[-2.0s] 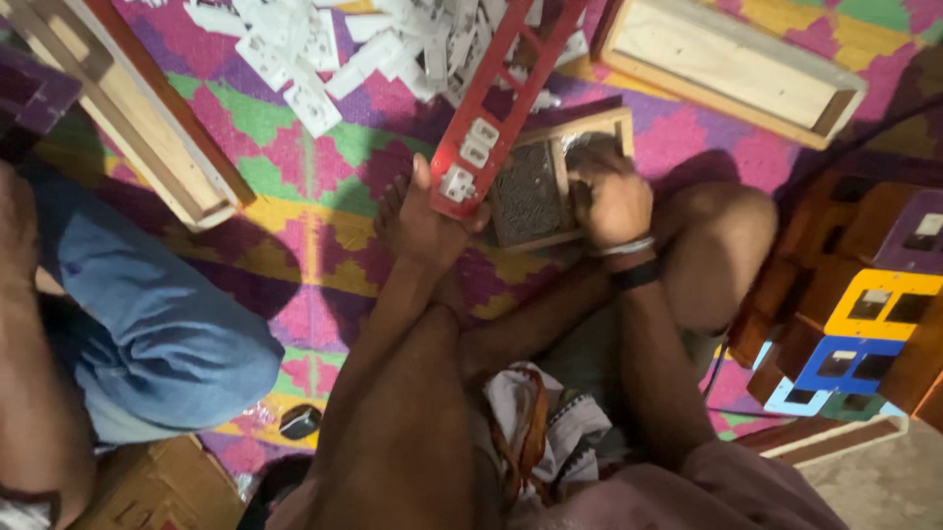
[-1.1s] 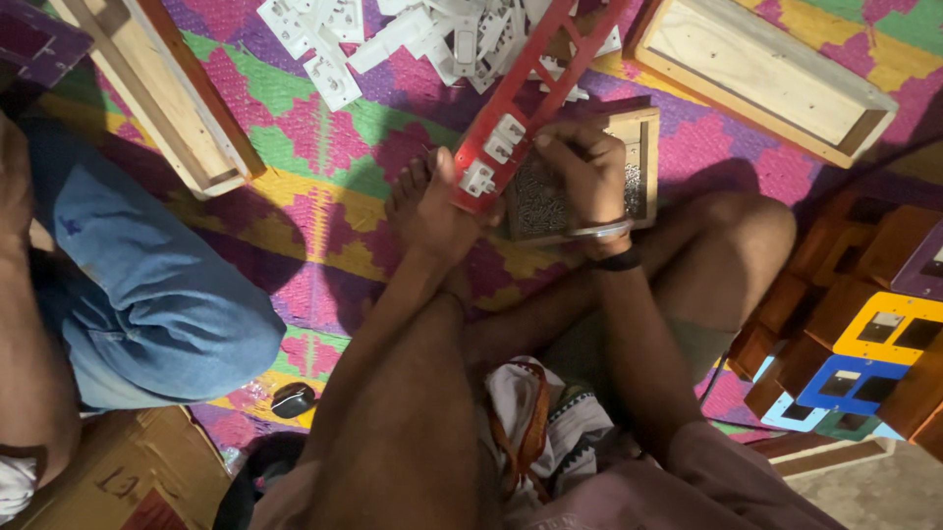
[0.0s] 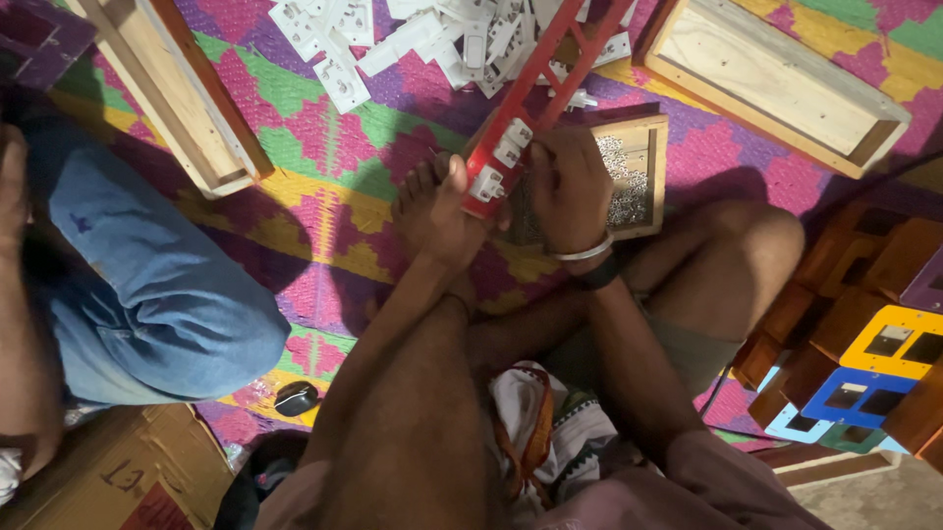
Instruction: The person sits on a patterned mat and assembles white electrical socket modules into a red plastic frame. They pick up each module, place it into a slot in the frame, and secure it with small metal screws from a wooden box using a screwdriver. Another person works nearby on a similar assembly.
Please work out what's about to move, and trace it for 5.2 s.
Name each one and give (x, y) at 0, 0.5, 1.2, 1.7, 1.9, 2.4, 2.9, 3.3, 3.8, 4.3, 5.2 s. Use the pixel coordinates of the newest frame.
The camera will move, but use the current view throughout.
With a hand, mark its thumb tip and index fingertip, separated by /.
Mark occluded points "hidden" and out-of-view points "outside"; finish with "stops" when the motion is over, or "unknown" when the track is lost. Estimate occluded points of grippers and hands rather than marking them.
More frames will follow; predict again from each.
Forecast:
red plastic switchboard frame: (545, 85) (545, 88) (520, 67) (528, 65) (525, 57) (513, 83) (524, 78) (525, 73) (539, 81) (549, 80) (550, 81)
left hand: (496, 183)/(449, 167) (513, 202)/(453, 164) (413, 137)/(480, 118) (415, 126)/(491, 105) (415, 130)/(484, 106) (401, 146)/(467, 128) (407, 146)/(483, 127) (415, 145)/(486, 129) (429, 145)/(492, 137) (486, 205)/(449, 169) (480, 174)/(461, 172)
right hand: (537, 147)/(540, 139) (537, 150)/(540, 142) (541, 175)/(537, 127) (542, 175)/(535, 128) (543, 177)/(544, 124) (614, 192)/(616, 170) (604, 190)/(603, 181) (617, 192)/(624, 180) (550, 162)/(550, 150) (536, 157)/(531, 152) (526, 156)/(535, 155)

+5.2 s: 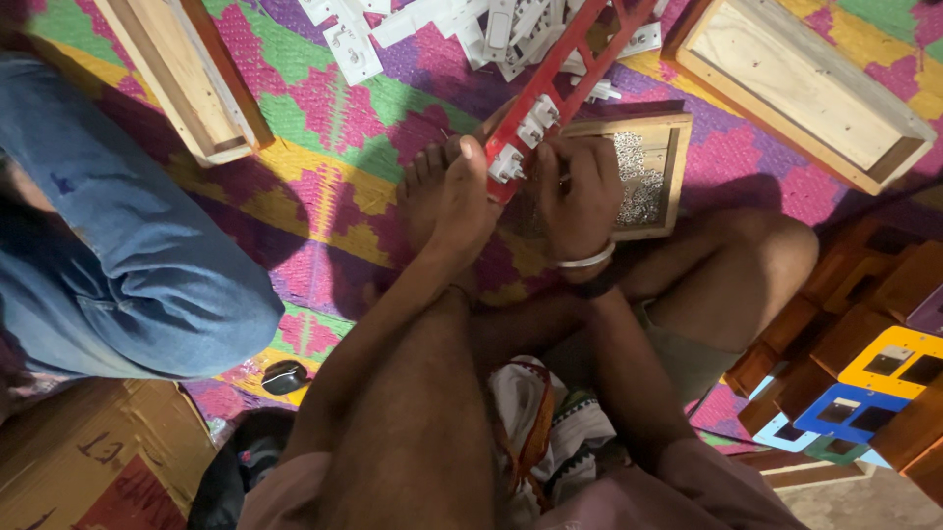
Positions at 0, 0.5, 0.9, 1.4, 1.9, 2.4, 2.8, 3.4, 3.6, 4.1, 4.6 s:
red plastic switchboard frame: (572, 71) (571, 68) (572, 72) (575, 74) (571, 71) (575, 75) (579, 77) (578, 73) (576, 66) (562, 46) (565, 47)
left hand: (490, 163)/(471, 158) (485, 149)/(476, 157) (492, 186)/(454, 153) (482, 145)/(468, 157) (482, 143)/(477, 145) (470, 130)/(506, 119) (499, 168)/(479, 158) (455, 131)/(518, 134) (444, 125)/(518, 124) (432, 116)/(514, 104) (439, 115)/(519, 99)
right hand: (544, 149)/(552, 149) (544, 152)/(550, 139) (547, 155)/(551, 142) (544, 149)/(553, 144) (538, 155)/(554, 144) (546, 152)/(554, 144) (544, 153)/(559, 148) (543, 150)/(560, 146) (537, 159)/(567, 138) (557, 179)/(553, 136) (560, 178)/(549, 146)

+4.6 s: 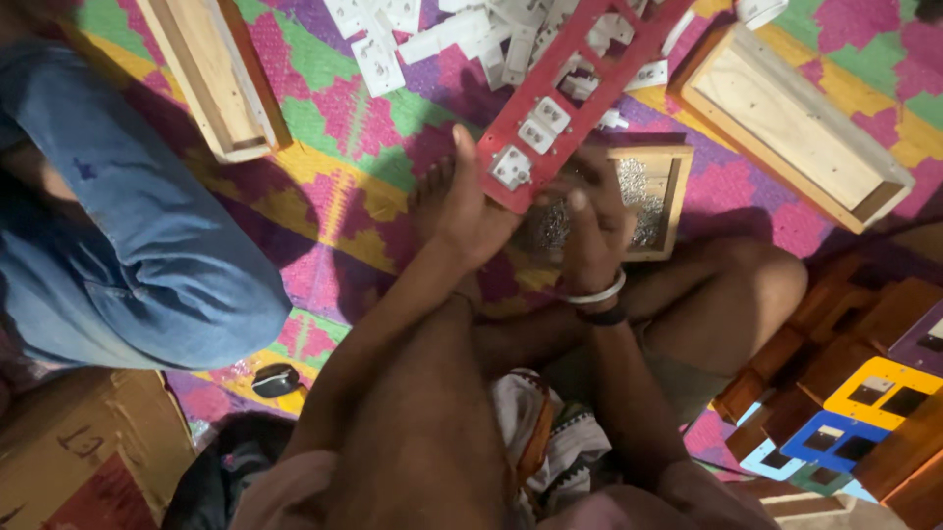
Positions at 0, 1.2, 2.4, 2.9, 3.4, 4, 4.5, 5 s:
red plastic switchboard frame: (579, 78) (578, 94) (636, 127) (650, 131) (677, 138) (534, 84) (539, 75) (517, 69)
left hand: (456, 131)/(532, 122) (520, 189)/(484, 147) (534, 196)/(567, 160) (538, 202)/(572, 164) (553, 215)/(588, 170) (384, 184)/(452, 153) (423, 159)/(475, 138) (408, 155)/(460, 132)
right hand: (568, 198)/(559, 167) (626, 204)/(622, 196) (597, 175)/(597, 167) (605, 161)/(610, 163) (620, 174)/(650, 173) (631, 216)/(635, 194) (615, 211)/(626, 196) (632, 205)/(625, 190)

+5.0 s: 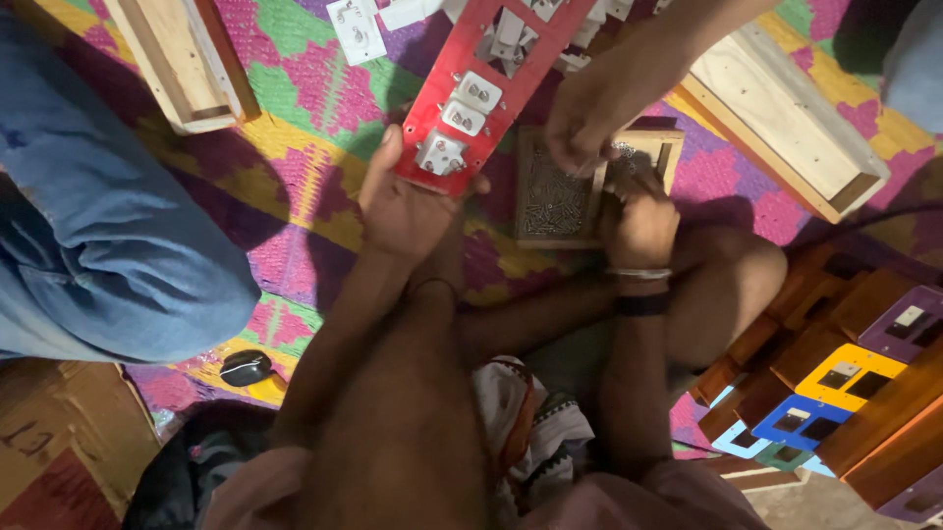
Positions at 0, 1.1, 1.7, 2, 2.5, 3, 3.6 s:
red plastic switchboard frame: (505, 41) (583, 78) (590, 81) (583, 76) (603, 57) (602, 64) (595, 59)
left hand: (388, 130)/(443, 107) (483, 165)/(488, 141) (486, 170)/(498, 138) (482, 169)/(504, 142) (493, 174)/(489, 141) (493, 175)/(503, 141) (500, 199)/(499, 156)
right hand: (615, 189)/(608, 174) (530, 164)/(536, 154) (526, 161)/(531, 151) (525, 155)/(533, 146) (527, 142)/(537, 139) (531, 146)/(565, 131) (574, 133)/(584, 112)

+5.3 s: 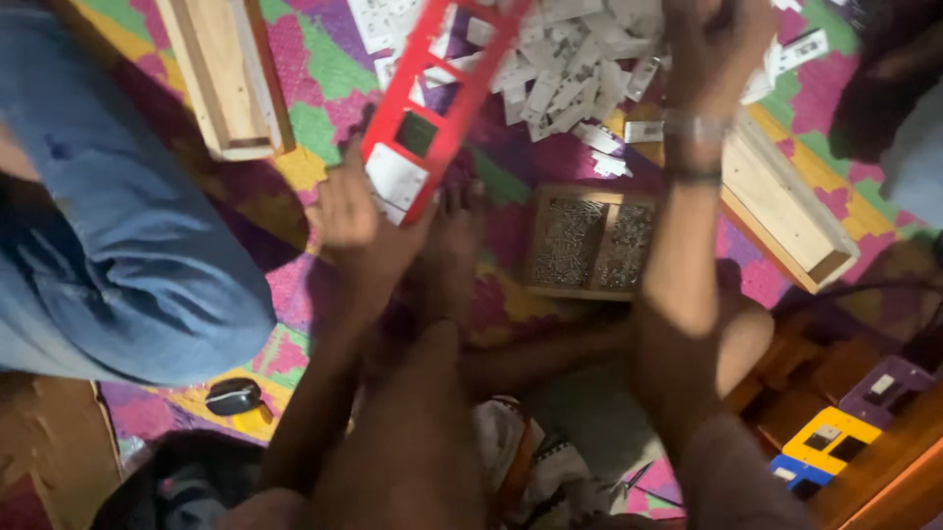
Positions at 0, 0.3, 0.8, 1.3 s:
red plastic switchboard frame: (442, 81) (539, 119) (497, 113) (539, 139)
white square socket module: hidden (498, 172) (458, 148) (494, 173)
left hand: (430, 188)/(357, 138) (478, 209)/(417, 146) (452, 199)/(392, 139) (475, 227)/(435, 154)

